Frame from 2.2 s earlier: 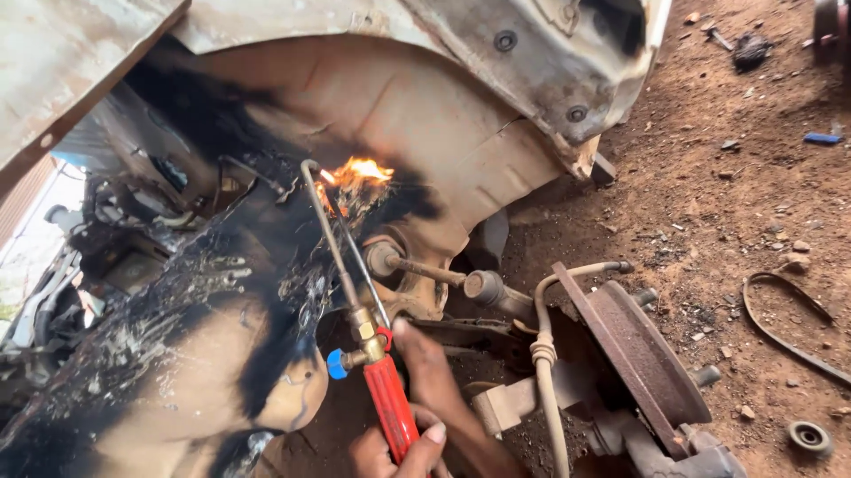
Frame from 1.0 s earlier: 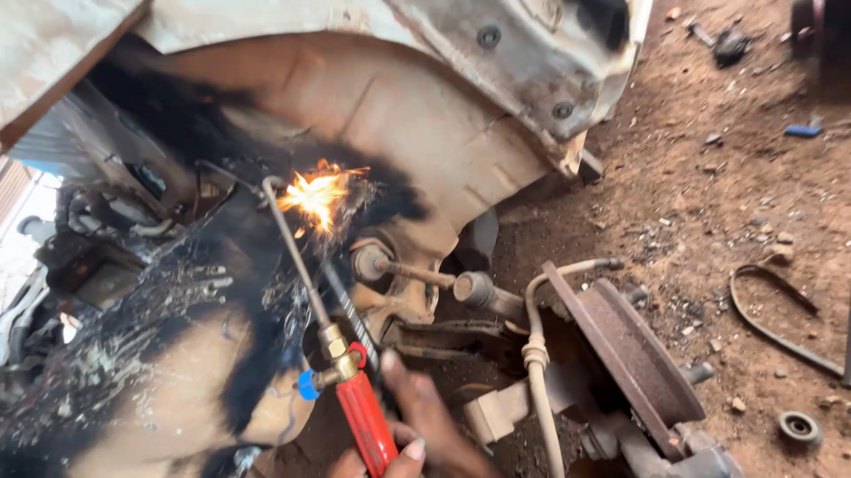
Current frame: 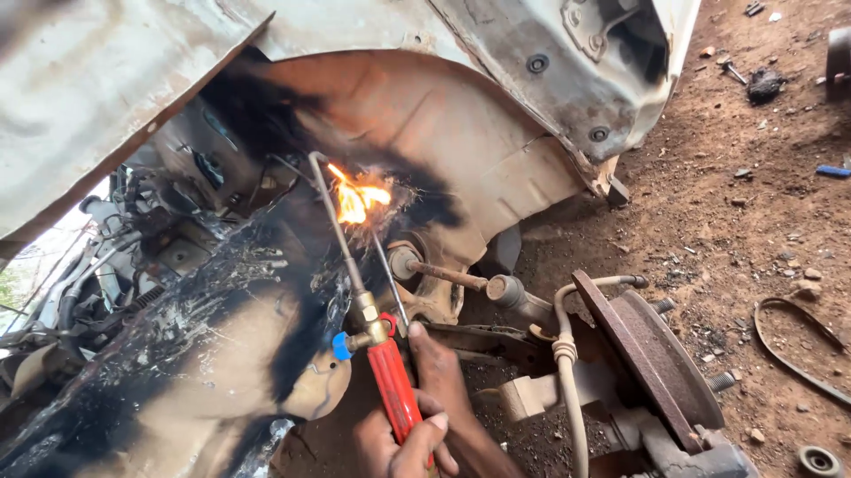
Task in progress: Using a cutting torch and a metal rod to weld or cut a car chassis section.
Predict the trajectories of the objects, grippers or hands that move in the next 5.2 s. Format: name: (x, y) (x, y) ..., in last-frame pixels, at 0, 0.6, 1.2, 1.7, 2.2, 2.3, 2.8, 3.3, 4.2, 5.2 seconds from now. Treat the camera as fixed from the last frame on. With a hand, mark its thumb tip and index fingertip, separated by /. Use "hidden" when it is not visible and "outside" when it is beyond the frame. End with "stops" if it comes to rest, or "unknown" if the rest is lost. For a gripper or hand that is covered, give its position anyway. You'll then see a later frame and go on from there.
red-handled gas torch: (371, 319) (377, 316) (383, 325) (383, 340) (386, 329) (380, 332) (386, 326) (381, 328) (375, 345) (368, 322)
long metal screwdriver rod with dark handle: (396, 295) (385, 283) (394, 268) (380, 301) (394, 275) (389, 293) (397, 285) (381, 294) (379, 306) (386, 284)
left hand: (435, 421)/(436, 409) (440, 422)/(440, 411) (443, 429)/(441, 420) (439, 434)/(427, 425) (443, 432)/(436, 422) (442, 430)/(431, 421) (444, 421)/(437, 419) (444, 428)/(437, 421) (438, 442)/(429, 435) (441, 417)/(438, 414)
right hand: (408, 321)/(381, 340) (406, 325)/(381, 346) (416, 311)/(395, 338) (420, 313)/(396, 343) (412, 325)/(406, 327) (414, 326)/(393, 342) (419, 315)/(398, 351) (407, 324)/(386, 361) (413, 318)/(392, 349) (400, 306)/(385, 331)

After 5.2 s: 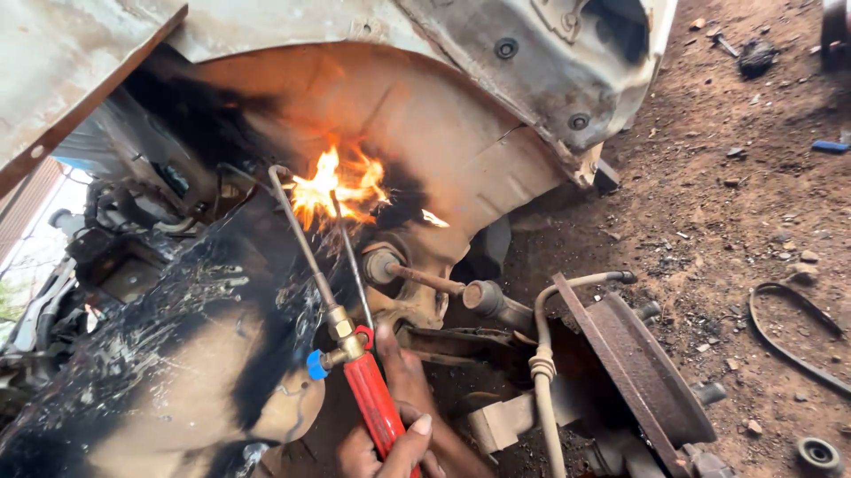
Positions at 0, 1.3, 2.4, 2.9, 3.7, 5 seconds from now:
red-handled gas torch: (344, 333) (360, 339) (360, 333) (372, 336) (367, 333) (370, 330)
long metal screwdriver rod with dark handle: (362, 292) (350, 288) (345, 279) (372, 270) (410, 300) (415, 283)
left hand: (424, 426)/(421, 423) (428, 443)/(424, 434) (432, 426)/(427, 424) (443, 435)/(439, 434) (438, 424)/(432, 422) (440, 416)/(436, 417)
right hand: (376, 315)/(364, 341) (385, 329)/(367, 374) (388, 338)/(371, 364) (383, 314)/(364, 328) (422, 329)/(411, 354) (429, 317)/(424, 350)

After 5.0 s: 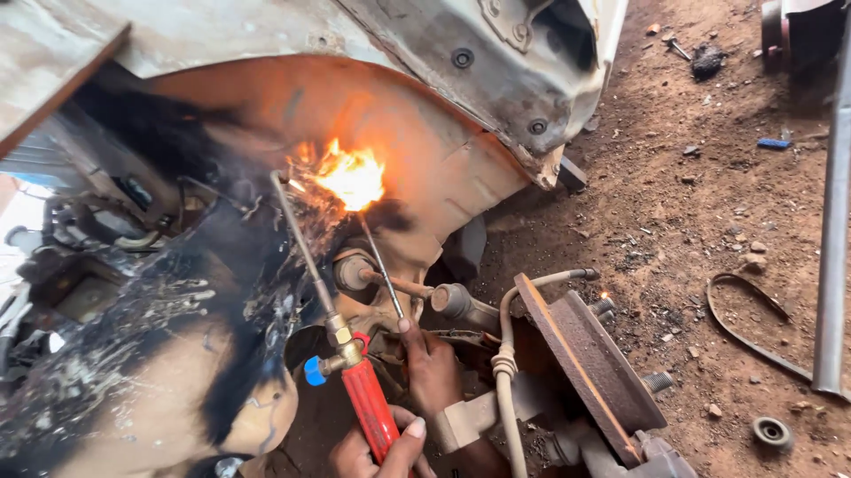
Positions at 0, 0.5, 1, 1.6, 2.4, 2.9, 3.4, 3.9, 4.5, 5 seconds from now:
red-handled gas torch: (344, 340) (354, 347) (311, 364) (274, 374) (327, 342) (332, 324) (353, 321) (383, 324) (382, 324) (376, 323)
long metal screwdriver rod with dark handle: (391, 289) (409, 348) hidden hidden (307, 216) (371, 202) (391, 203) (380, 171) (395, 158) (398, 197)
left hand: (418, 425)/(414, 426) (413, 450)/(411, 444) (354, 475)/(367, 471) (322, 477)/outside (378, 444)/(390, 456) (391, 431)/(398, 415) (409, 428)/(413, 409) (436, 429)/(435, 410) stops
right hand: (406, 324)/(403, 357) (440, 421)/(428, 406) unknown

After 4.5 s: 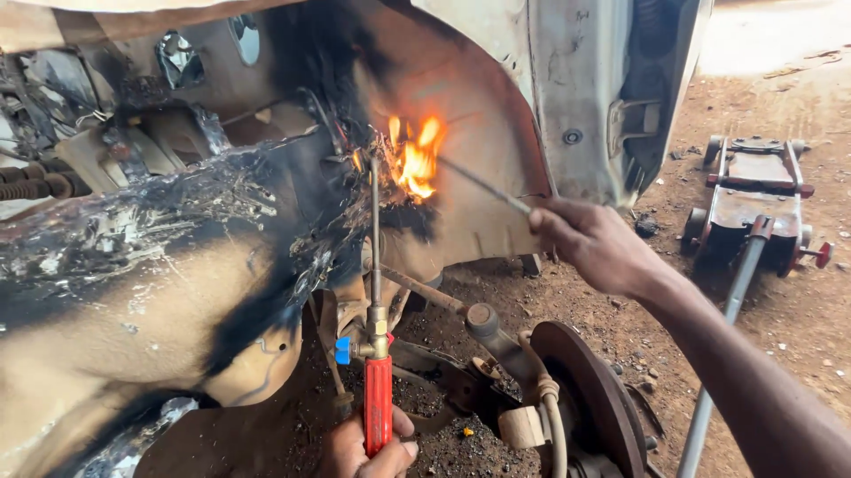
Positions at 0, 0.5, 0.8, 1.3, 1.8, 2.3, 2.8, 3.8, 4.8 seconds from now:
red-handled gas torch: (378, 331) (378, 328) (375, 329) (378, 323) (363, 324) (365, 333) (351, 341) (337, 355) (356, 354)
long metal screwdriver rod with dark handle: (503, 197) (482, 227) (500, 215) (492, 235) (485, 215) (499, 240) (485, 248) (485, 255) (485, 242)
left hand: (403, 448)/(403, 431) (408, 448)/(405, 433) (403, 450)/(402, 431) (405, 435)/(404, 427) (397, 438)/(395, 426) (393, 448)/(393, 437) (385, 458)/(383, 438) (368, 477)/(365, 452) (386, 467)/(380, 452)
right hand: (531, 218)/(534, 236) (515, 245)/(521, 258) (524, 230)/(540, 240) (522, 253)/(534, 257) (516, 242)/(522, 241) (519, 260)/(526, 253) (514, 276)/(514, 263) (515, 274)/(514, 268) (519, 260)/(517, 252)

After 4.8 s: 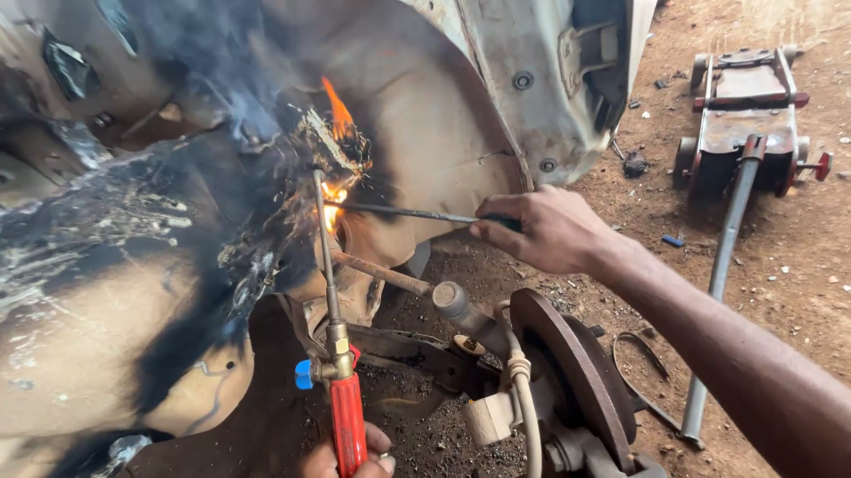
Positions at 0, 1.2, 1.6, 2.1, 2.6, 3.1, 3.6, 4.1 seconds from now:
red-handled gas torch: (340, 349) (333, 345) (336, 344) (344, 347) (343, 350) (322, 347) (329, 344) (341, 338)
long metal screwdriver rod with dark handle: (441, 216) (456, 202) (438, 226) (442, 218) (441, 212) (469, 193) (433, 225) (461, 207)
right hand: (476, 231)/(480, 221) (488, 219)/(502, 215) (476, 239)/(483, 225) (479, 233)/(484, 224) (476, 228)/(485, 221) (499, 207)/(508, 206) (472, 236)/(481, 230) (487, 221)/(503, 220)

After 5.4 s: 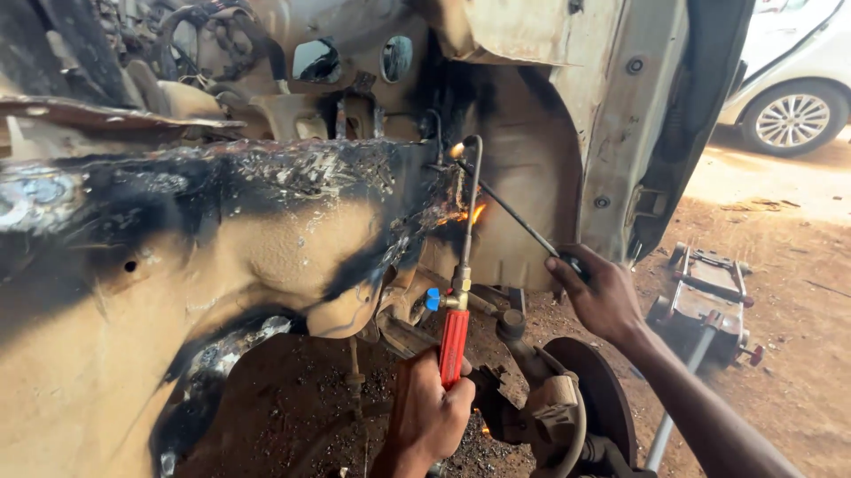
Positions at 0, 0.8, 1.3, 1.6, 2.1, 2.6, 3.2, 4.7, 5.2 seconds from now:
red-handled gas torch: (461, 285) (451, 292) (454, 289) (456, 289) (461, 292) (454, 289) (456, 287) (426, 308) hidden
long metal screwdriver rod with dark handle: (529, 231) (525, 229) (506, 235) (498, 237) (488, 237) (508, 236) (513, 223) (525, 229) (541, 224)
left hand: (461, 384)/(463, 378) (450, 389)/(454, 383) (455, 384)/(458, 378) (459, 385)/(458, 377) (464, 387)/(464, 378) (463, 385)/(459, 374) (457, 383)/(458, 373) (439, 404)/(433, 377) unknown
right hand: (549, 262)/(558, 254) (549, 256)/(554, 254) (526, 263)/(532, 276) (518, 272)/(523, 286) (508, 266)/(499, 284) (526, 266)/(527, 274) (524, 250)/(533, 247) (536, 268)/(548, 269) (549, 254)/(560, 262)

